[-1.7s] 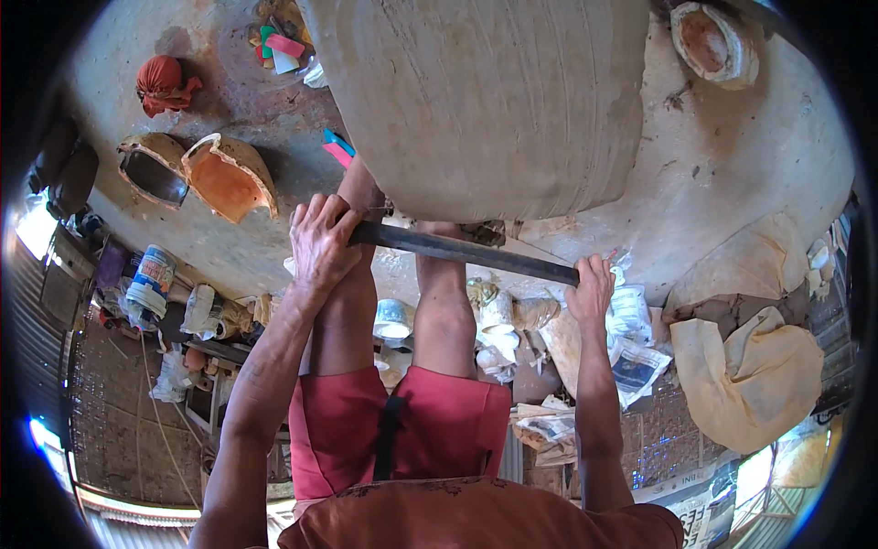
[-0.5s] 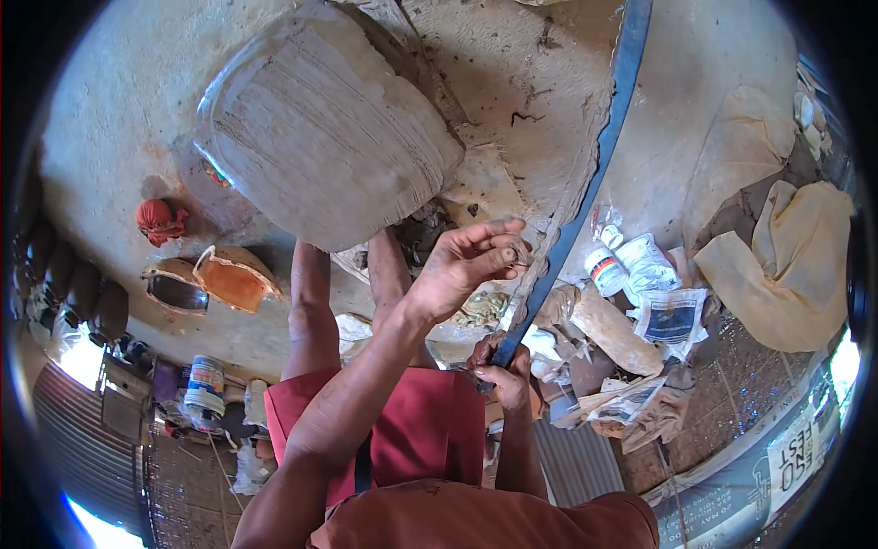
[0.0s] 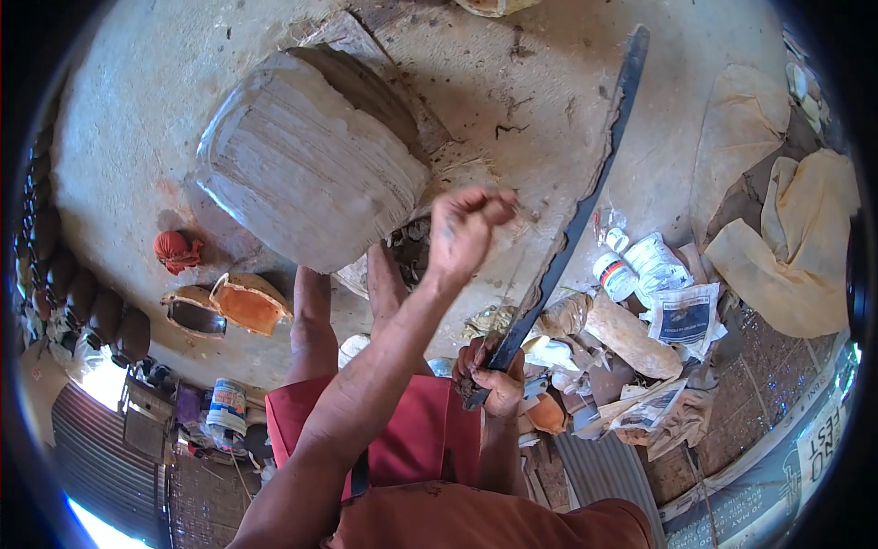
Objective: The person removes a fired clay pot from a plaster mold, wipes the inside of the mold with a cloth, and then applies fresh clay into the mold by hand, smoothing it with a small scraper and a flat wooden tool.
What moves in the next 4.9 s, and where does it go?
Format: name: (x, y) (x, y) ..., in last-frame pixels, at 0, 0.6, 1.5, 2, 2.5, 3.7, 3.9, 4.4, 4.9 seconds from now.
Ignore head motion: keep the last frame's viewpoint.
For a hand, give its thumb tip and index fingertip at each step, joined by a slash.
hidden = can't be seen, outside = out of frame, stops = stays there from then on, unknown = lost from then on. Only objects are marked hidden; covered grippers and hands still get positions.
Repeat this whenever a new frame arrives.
long dark metal blade: (576, 226) (590, 194) (447, 69) (447, 69) (447, 69) (447, 69) hidden hidden hidden
flat gray clay slab: (310, 162) (310, 162) (310, 162) (305, 159) (281, 170) (347, 422) (333, 408) (277, 345) (255, 320)
left hand: (498, 200)/(509, 199) (493, 151)/(501, 123) (341, 283)/(346, 260) (349, 275)/(323, 225) (305, 267)/(312, 217) (341, 440)/(347, 390) (334, 422)/(330, 380) (270, 373)/(258, 341) (246, 352)/(252, 332)
right hand: (480, 373)/(483, 356) (495, 330)/(499, 321) (463, 158)/(453, 170) (395, 217)/(412, 228) (401, 239)/(385, 217) (367, 422)/(358, 395) (354, 406)/(347, 384) (289, 361)/(285, 345) (244, 346)/(248, 321)

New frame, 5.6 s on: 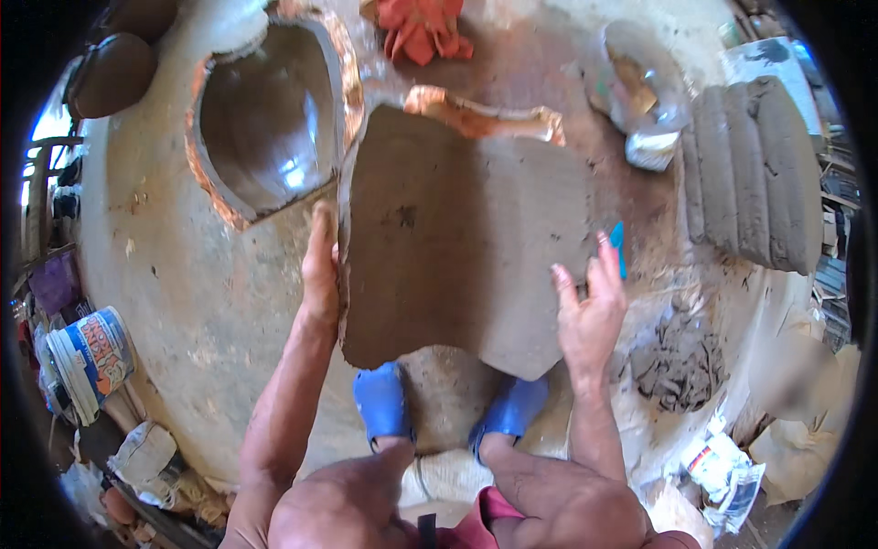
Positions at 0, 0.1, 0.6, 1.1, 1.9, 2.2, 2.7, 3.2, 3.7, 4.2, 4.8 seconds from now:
flat gray clay slab: (464, 240) (461, 242) (463, 244) (473, 237) (473, 244) (472, 247) (477, 237) (470, 217) (473, 213) (455, 315) (457, 345)
orange plaster mold half: (473, 121) (473, 121) (473, 121) (473, 121) (473, 121) (473, 121) (473, 121) (473, 121) (472, 223) (443, 349) (442, 391)
left hand: (319, 211)/(376, 202) (328, 207)/(377, 198) (386, 228)/(408, 209) (384, 191)/(411, 196) (388, 185)/(406, 191) (393, 188)/(411, 197) (370, 203)/(355, 201) (336, 215)/(359, 221) (356, 229)/(375, 214) (344, 300)/(361, 281) (383, 329)/(340, 280)
right hand: (561, 263)/(586, 253) (559, 259)/(579, 260) (553, 257)/(571, 247) (576, 236)/(588, 241) (579, 232)/(598, 235) (577, 234)/(598, 233) (599, 233)/(618, 227) (588, 189)/(585, 179) (587, 241)/(569, 225) (598, 307)/(584, 278) (539, 348)/(584, 311)

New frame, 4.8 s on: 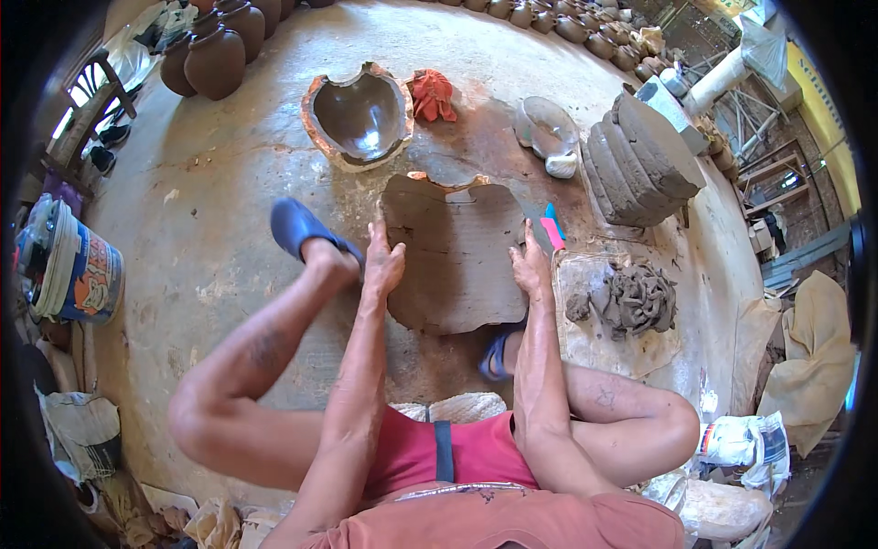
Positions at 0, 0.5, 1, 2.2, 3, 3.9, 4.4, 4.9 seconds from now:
flat gray clay slab: (454, 255) (453, 251) (448, 251) (453, 238) (457, 236) (462, 250) stops
orange plaster mold half: (454, 247) (453, 246) (446, 238) (445, 223) (449, 229) (455, 243) (454, 247) (450, 250)
left hand: (401, 246)/(375, 209) (397, 240)/(372, 203) (374, 219)/(363, 193) (388, 238)/(390, 210) (389, 240)/(395, 209) (387, 230)/(393, 202) stops
right hand: (511, 249)/(531, 217) (506, 242)/(526, 211) (401, 250)/(421, 212) (414, 187)/(432, 160) (439, 170)/(439, 158) (416, 215)/(437, 185) (398, 203)/(424, 180) (415, 246)/(429, 211)

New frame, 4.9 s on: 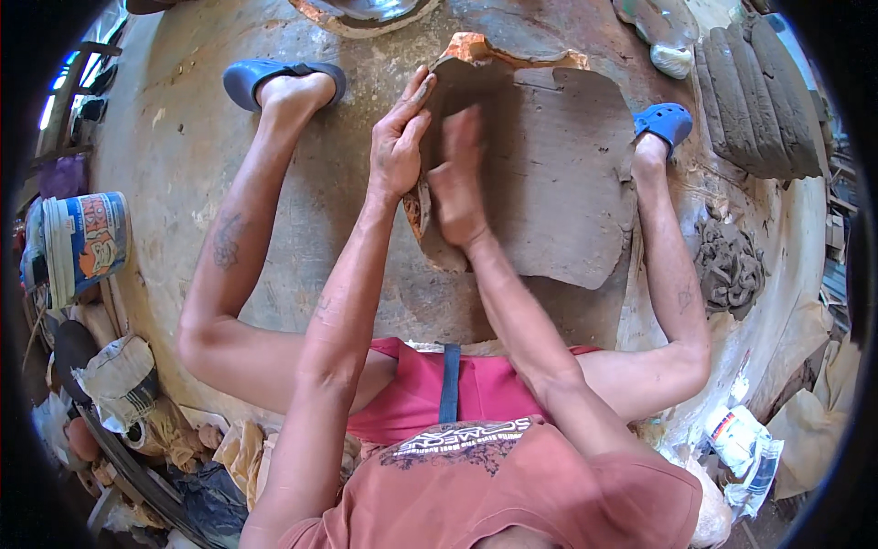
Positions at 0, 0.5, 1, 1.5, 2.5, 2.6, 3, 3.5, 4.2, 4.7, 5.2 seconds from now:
flat gray clay slab: (524, 173) (528, 173) (558, 189) (521, 174) (514, 172) (518, 170) (517, 173) (516, 172) (515, 169) stops
orange plaster mold half: (516, 163) (518, 160) (550, 176) (539, 165) (525, 151) (528, 150) (530, 150) (526, 151) (516, 155) (510, 158) (506, 157)
left hand: (424, 116)/(432, 78) (420, 111)/(430, 74) (539, 142)/(493, 50) (582, 189)/(570, 140) (596, 120)/(566, 69) (596, 120)/(564, 66) (598, 54)/(548, 1) (597, 56)/outside (611, 152)/(584, 91) (595, 214)/(580, 151) (410, 110)/(343, 65)
right hand: (459, 160)/(488, 101) (458, 170)/(480, 110) (671, 248)/(679, 208) (605, 231)/(619, 199) (613, 186)/(623, 149) (614, 191)/(623, 154) (617, 191)/(623, 150) (618, 195)/(631, 150) (620, 183)/(627, 142) (608, 166)/(618, 131) (507, 134)/(543, 79)

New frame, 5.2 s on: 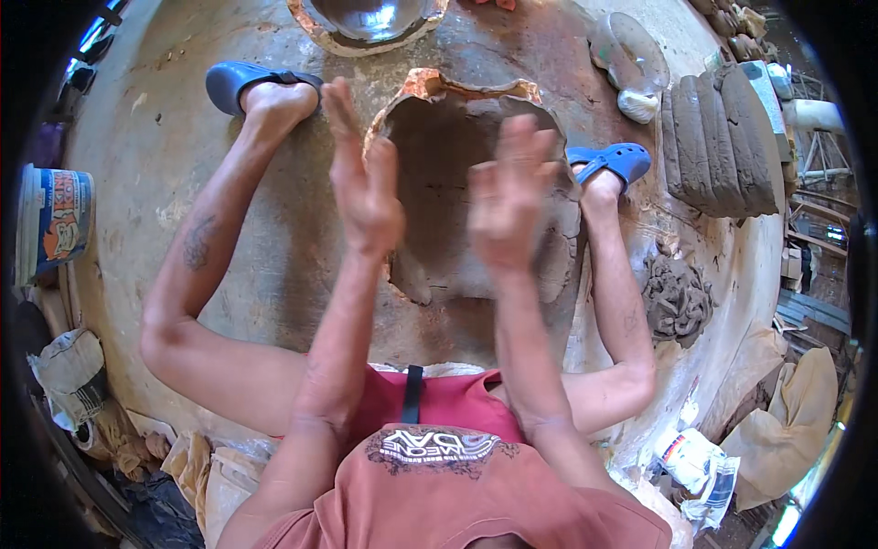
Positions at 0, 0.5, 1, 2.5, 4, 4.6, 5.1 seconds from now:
flat gray clay slab: (469, 199) (487, 198) (483, 198) (489, 193) (489, 200) (486, 192) (499, 196)
orange plaster mold half: (465, 189) (478, 191) (476, 193) (481, 189) (482, 197) (486, 201) (494, 196)
left hand: (384, 139)/(328, 85) (359, 148)/(361, 125) (362, 167)/(357, 136) (368, 175)/(364, 145) (370, 182)/(374, 156) (381, 185)/(389, 164) (382, 152)/(381, 131)
right hand: (469, 168)/(509, 118) (407, 167)/(433, 121) (439, 123)/(467, 71) (479, 138)/(462, 146) (486, 44)/(480, 14) (436, 75)/(433, 28) (529, 60)/(552, 47)

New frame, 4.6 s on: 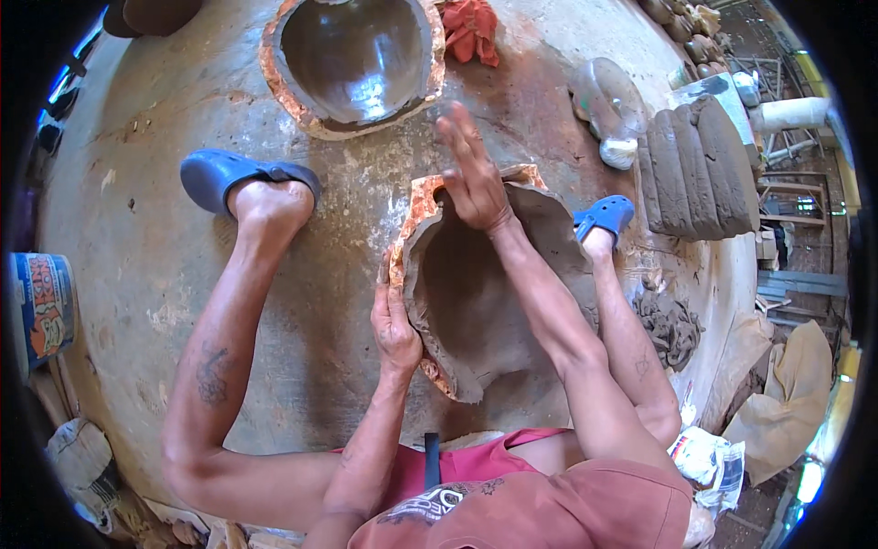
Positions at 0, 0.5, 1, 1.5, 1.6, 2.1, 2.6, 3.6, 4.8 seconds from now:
flat gray clay slab: (497, 288) (505, 290) (503, 295) (497, 295) (497, 295) (479, 299) (474, 301) (503, 299) (497, 293)
orange plaster mold half: (488, 281) (496, 285) (500, 287) (494, 288) (495, 288) (476, 293) (472, 296) (502, 296) (496, 288)
left hand: (391, 289)/(394, 262) (393, 263)/(385, 232) (445, 189)/(435, 178) (452, 199)/(424, 169) (452, 199)/(426, 170) (444, 200)/(420, 172) (434, 181)/(418, 172) (444, 198)/(408, 166) (323, 247)/(310, 201)
right hand: (450, 185)/(445, 128) (536, 150)/(554, 127) (513, 193)/(533, 179) (496, 197)/(518, 177) (494, 196)/(514, 178) (478, 192)/(497, 174) (458, 193)/(502, 157) (566, 222)/(587, 189) (648, 328)/(654, 330)

